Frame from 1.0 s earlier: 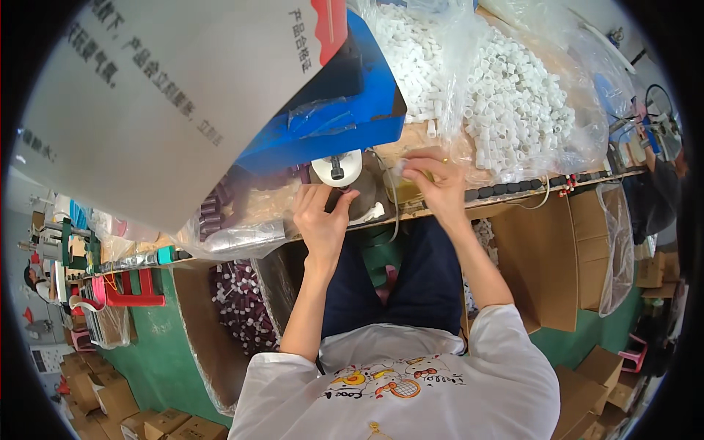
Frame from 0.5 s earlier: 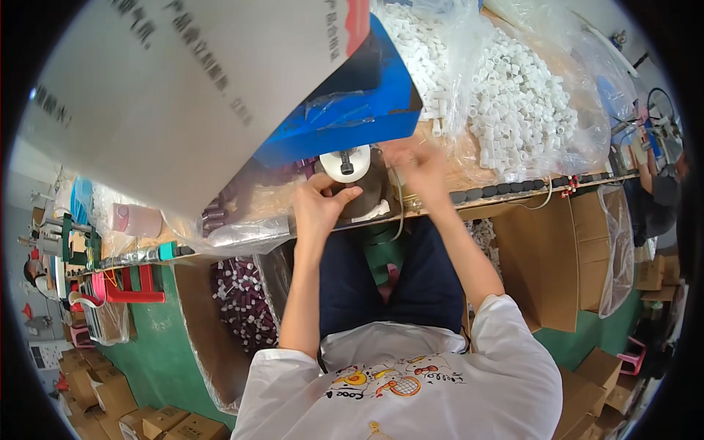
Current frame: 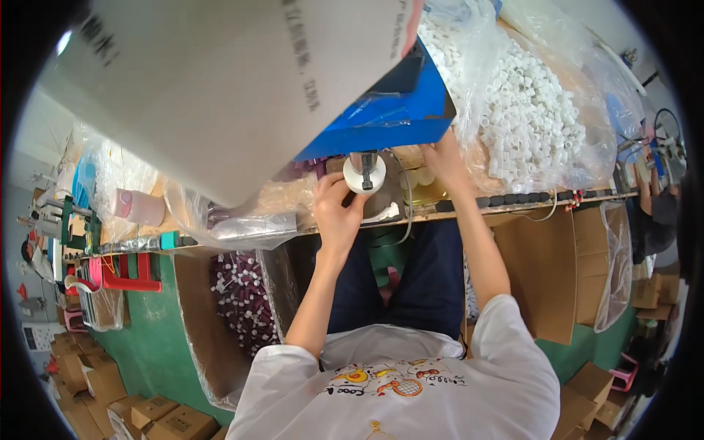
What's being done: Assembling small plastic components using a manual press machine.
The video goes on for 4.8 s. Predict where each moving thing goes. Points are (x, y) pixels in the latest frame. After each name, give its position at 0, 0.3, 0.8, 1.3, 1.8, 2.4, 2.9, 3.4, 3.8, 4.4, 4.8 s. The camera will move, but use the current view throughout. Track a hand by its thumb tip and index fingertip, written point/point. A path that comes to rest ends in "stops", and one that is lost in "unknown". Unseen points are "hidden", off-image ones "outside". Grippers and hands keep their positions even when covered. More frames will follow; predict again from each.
purple plastic tube: (349, 198) (272, 248) hidden hidden hidden hidden hidden hidden hidden hidden hidden
white plastic cap: (314, 217) (283, 232) hidden hidden hidden hidden hidden hidden hidden hidden hidden
purple plastic tube: hidden (328, 198) (328, 199) (349, 186) (354, 193) (354, 194) (354, 194) (317, 208) hidden hidden hidden
white plastic cap: hidden hidden hidden (493, 146) (427, 176) hidden hidden (325, 190) hidden hidden hidden
small white plastic insert: hidden hidden hidden hidden hidden hidden hidden hidden hidden (434, 123) (409, 146)
left hand: (370, 194)/(357, 177) (298, 249)/(285, 235) (325, 205)/(318, 184) (361, 187)/(351, 171) (367, 191)/(361, 180) (368, 195)/(358, 180) (372, 190)/(362, 182) (321, 223)/(310, 207) (251, 164)/(239, 154) (296, 161)/(288, 152) (278, 162)/(275, 160)
right hand: (415, 138)/(410, 125) (376, 177)/(375, 164) (366, 188)/(367, 172) (469, 140)/(470, 137) (448, 169)/(447, 167) (388, 173)/(383, 163) (445, 137)/(448, 130) (472, 154)/(473, 141) (466, 159)/(462, 152) (440, 131)/(435, 125) (374, 187)/(370, 176)

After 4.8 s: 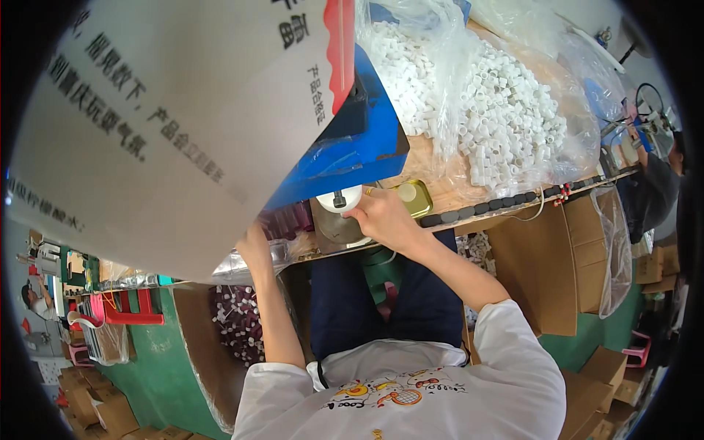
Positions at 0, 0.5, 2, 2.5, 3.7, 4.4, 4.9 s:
small white plastic insert: (380, 166) (345, 210) hidden hidden hidden hidden hidden
purple plastic tube: hidden (299, 228) (326, 218) (330, 227) hidden hidden hidden
white plastic cap: hidden hidden hidden hidden (451, 177) (359, 195) (341, 211)
left hand: (254, 199)/(251, 197) (317, 221)/(307, 204) (348, 216)/(339, 206) (341, 218)/(325, 205) (340, 212)/(332, 199) (349, 212)/(336, 204) (344, 214)/(336, 204)
right hand: (349, 212)/(344, 202) (467, 146)/(471, 132) (439, 165)/(438, 155) (391, 137)/(400, 130) (455, 164)/(461, 168) (365, 200)/(361, 188) (348, 210)/(345, 198)

